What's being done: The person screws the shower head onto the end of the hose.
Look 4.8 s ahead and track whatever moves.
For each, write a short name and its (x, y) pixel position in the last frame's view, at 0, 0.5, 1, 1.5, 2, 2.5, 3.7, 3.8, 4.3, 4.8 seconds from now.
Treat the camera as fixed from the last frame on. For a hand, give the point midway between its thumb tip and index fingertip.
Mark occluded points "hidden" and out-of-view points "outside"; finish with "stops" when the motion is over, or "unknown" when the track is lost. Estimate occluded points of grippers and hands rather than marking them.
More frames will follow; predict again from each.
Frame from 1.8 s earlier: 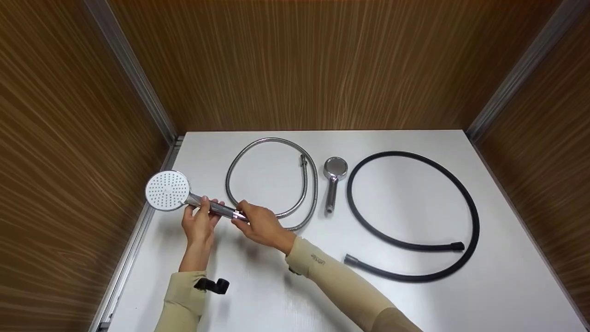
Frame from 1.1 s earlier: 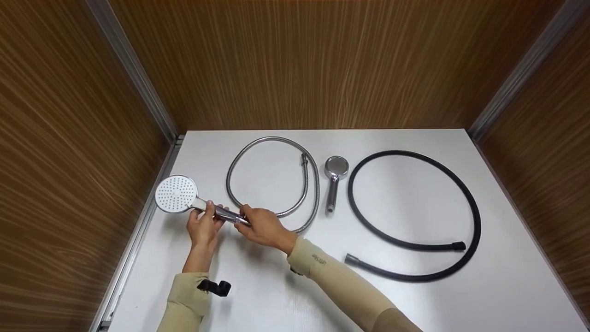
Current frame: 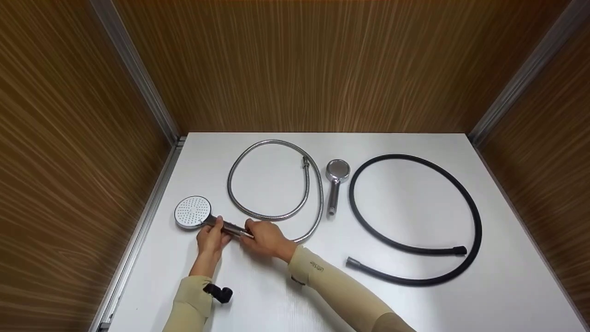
left hand: (227, 215) (228, 217) (224, 225) (228, 224) (247, 209) (270, 199) (322, 193) (325, 194) (339, 196) (344, 194)
right hand: (250, 232) (249, 231) (250, 232) (253, 237) (272, 229) (293, 220) (336, 224) (338, 226) (345, 235) (350, 243)

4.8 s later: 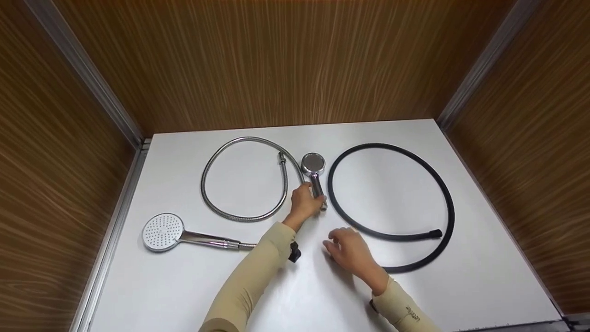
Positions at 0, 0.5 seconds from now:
right hand: (332, 238) (335, 250)

